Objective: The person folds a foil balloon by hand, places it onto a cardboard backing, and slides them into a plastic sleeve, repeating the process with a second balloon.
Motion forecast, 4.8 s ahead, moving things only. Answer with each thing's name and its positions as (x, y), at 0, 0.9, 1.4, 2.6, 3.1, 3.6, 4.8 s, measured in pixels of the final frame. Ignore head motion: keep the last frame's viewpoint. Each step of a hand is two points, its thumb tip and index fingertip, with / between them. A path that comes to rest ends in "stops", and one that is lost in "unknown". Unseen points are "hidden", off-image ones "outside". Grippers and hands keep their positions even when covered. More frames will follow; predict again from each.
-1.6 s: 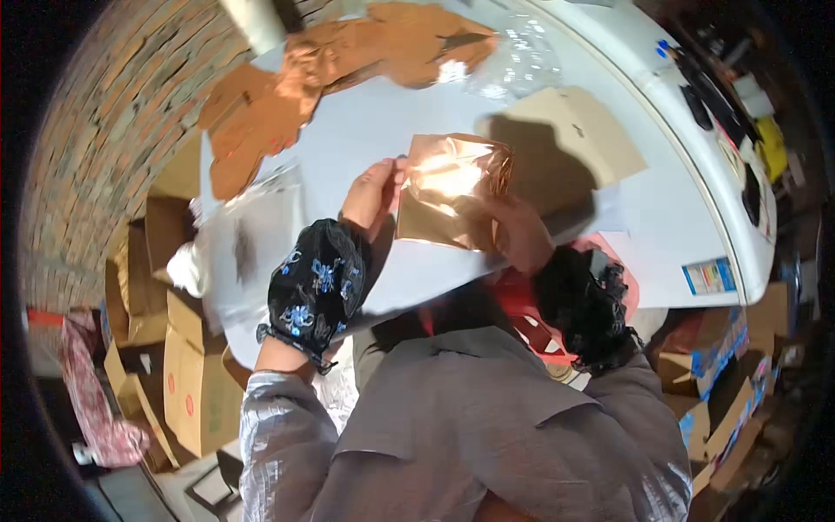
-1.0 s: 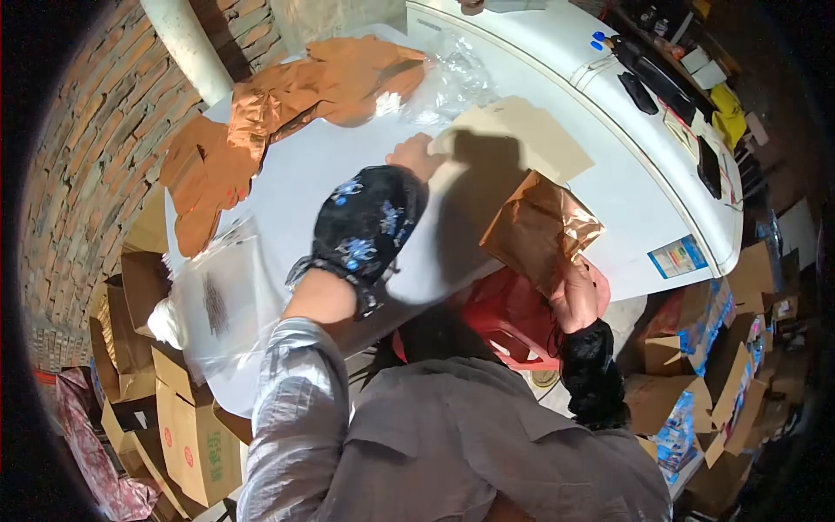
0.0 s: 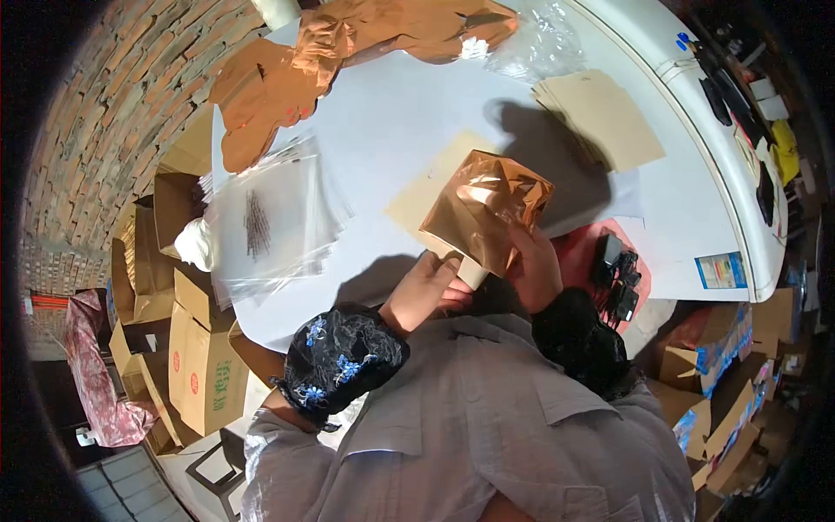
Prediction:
copper foil balloon: (485, 210) (487, 185) (490, 188) (533, 183) stops
beige cardboard backing: (438, 202) (454, 184) stops
small white string bundle: hidden hidden hidden hidden (472, 53) (432, 69) (459, 178)
left hand: (457, 260)/(458, 262) (454, 66)/(446, 61) (458, 31)/(460, 33) (443, 44)/(443, 49) (455, 57)/(447, 54) (417, 66)/(425, 73) (449, 171)/(438, 165)
right hand: (511, 226)/(496, 217) (515, 197)/(500, 186) (516, 206)/(501, 193) (555, 205)/(543, 189) (556, 201)/(544, 186) (557, 203)/(541, 190) (557, 206)/(545, 194)

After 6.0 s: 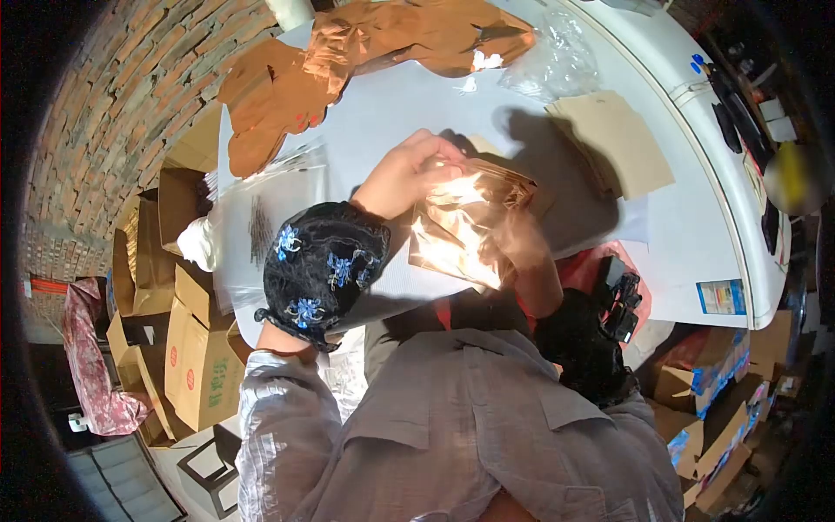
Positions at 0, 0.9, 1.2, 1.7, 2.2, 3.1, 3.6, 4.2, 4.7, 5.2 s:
copper foil balloon: (470, 222) (469, 227) (468, 226) (469, 226) (464, 225) (484, 208) (487, 213) (496, 222) stops
left hand: (458, 176)/(458, 158) (489, 171)/(482, 172) (487, 166)/(486, 166) (477, 176)/(481, 172) (482, 174)/(473, 176) (513, 168)/(510, 165) (509, 181)/(517, 170) (514, 178)/(521, 166) (510, 178)/(517, 167) (502, 198)/(509, 176)
right hand: (500, 229)/(483, 220) (506, 238)/(487, 231) (503, 235)/(482, 229) (498, 238)/(481, 231) (497, 235)/(476, 230) (507, 217)/(502, 208) (507, 228)/(500, 220) stops

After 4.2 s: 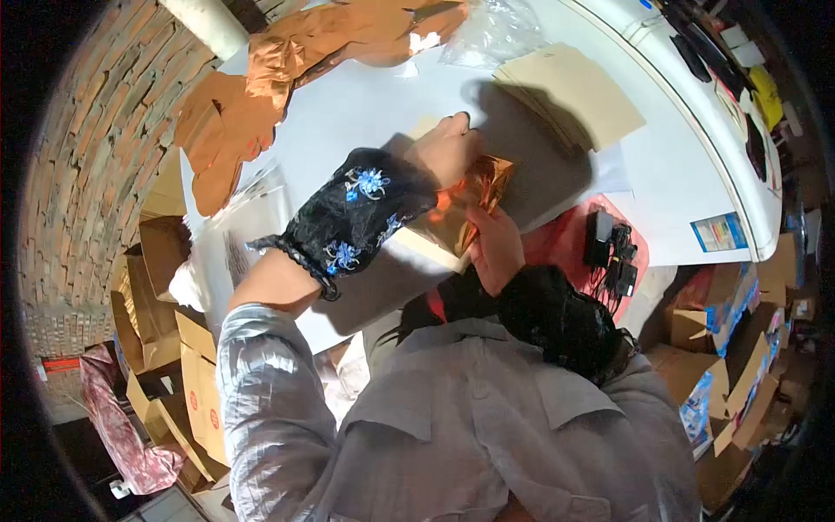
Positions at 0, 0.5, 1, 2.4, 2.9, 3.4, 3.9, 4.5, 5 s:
left hand: (472, 154)/(477, 140) (467, 155)/(472, 142) (463, 178)/(466, 154) (470, 184)/(474, 160) (474, 183)/(475, 159) (480, 192)/(480, 157) (474, 188)/(478, 155) (474, 193)/(476, 156) (488, 206)/(481, 153)
right hand: (470, 207)/(460, 198) (472, 203)/(463, 196) (471, 207)/(463, 197) (477, 199)/(461, 204) (473, 199)/(465, 201) (504, 217)/(496, 209) (486, 204)/(477, 203) (487, 214)/(481, 211) (505, 187)/(493, 164)

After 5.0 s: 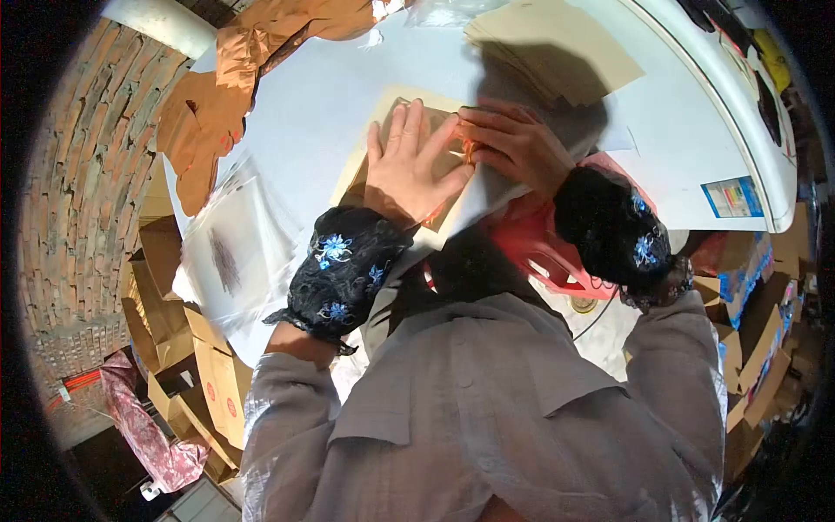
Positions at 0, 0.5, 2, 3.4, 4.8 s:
left hand: (465, 173)/(452, 115) (451, 161)/(442, 111) (468, 181)/(444, 114) (468, 181)/(436, 103) (464, 183)/(434, 99)
right hand: (482, 150)/(465, 126) (494, 136)/(484, 116) (481, 194)/(466, 157) (447, 111)/(452, 110) (436, 117)/(445, 117)

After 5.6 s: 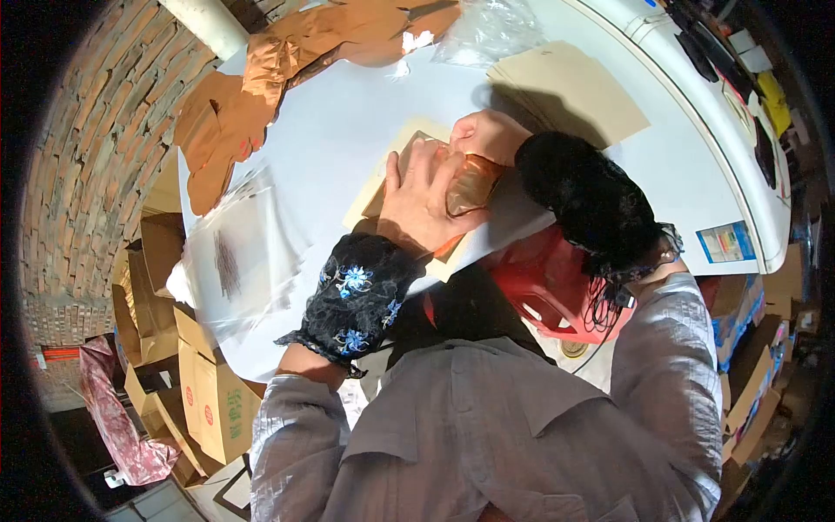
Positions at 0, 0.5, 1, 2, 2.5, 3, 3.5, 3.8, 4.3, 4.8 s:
copper foil balloon: (451, 189) (441, 190) (449, 190) (447, 187) (445, 187) (450, 186) (440, 188) (434, 186) (427, 191) (452, 191)
left hand: (478, 218)/(460, 155) (479, 217)/(459, 156) (479, 216)/(461, 151) (476, 207)/(457, 149) (478, 206)/(454, 142) (477, 207)/(448, 141) (321, 151)/(361, 126) (250, 166)/(292, 132) (270, 279)/(245, 255) (249, 285)/(227, 270)
right hand: (457, 147)/(459, 147) (477, 200)/(462, 153) (518, 156)/(507, 133) (493, 139)/(494, 138) (491, 165)/(481, 172) (472, 189)/(464, 185) (469, 197)/(463, 187) (474, 200)/(468, 187) (475, 207)/(472, 200) (492, 212)/(486, 193)

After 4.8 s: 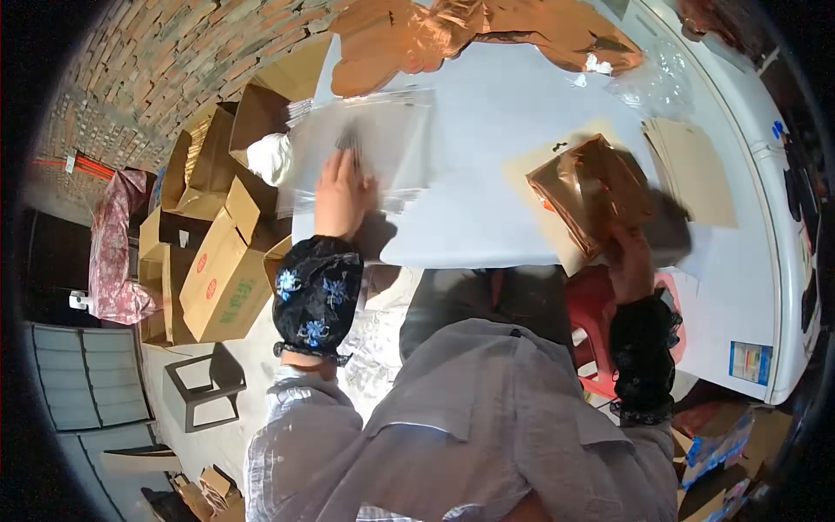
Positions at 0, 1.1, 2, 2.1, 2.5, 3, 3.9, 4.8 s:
copper foil balloon: (590, 194) (582, 202) (586, 202) (587, 201) (589, 202) (596, 217) (599, 218) (589, 191)
beige cardboard backing: (575, 196) (570, 197) (573, 198) (575, 197) (578, 196) (584, 212) (589, 215) (575, 192)
left hand: (366, 177)/(350, 153) (538, 209)/(515, 198) (529, 198)/(521, 195) (529, 199)/(524, 199) (542, 202)/(526, 198) (551, 201)/(540, 201) (550, 205)/(540, 184) (540, 190)/(539, 171)
right hand: (613, 228)/(614, 210) (611, 232)/(612, 216) (613, 235)/(613, 221) (614, 234)/(614, 220) (607, 243)/(609, 225) (609, 254)/(604, 248) (609, 250)/(605, 243) (605, 218)/(597, 215)

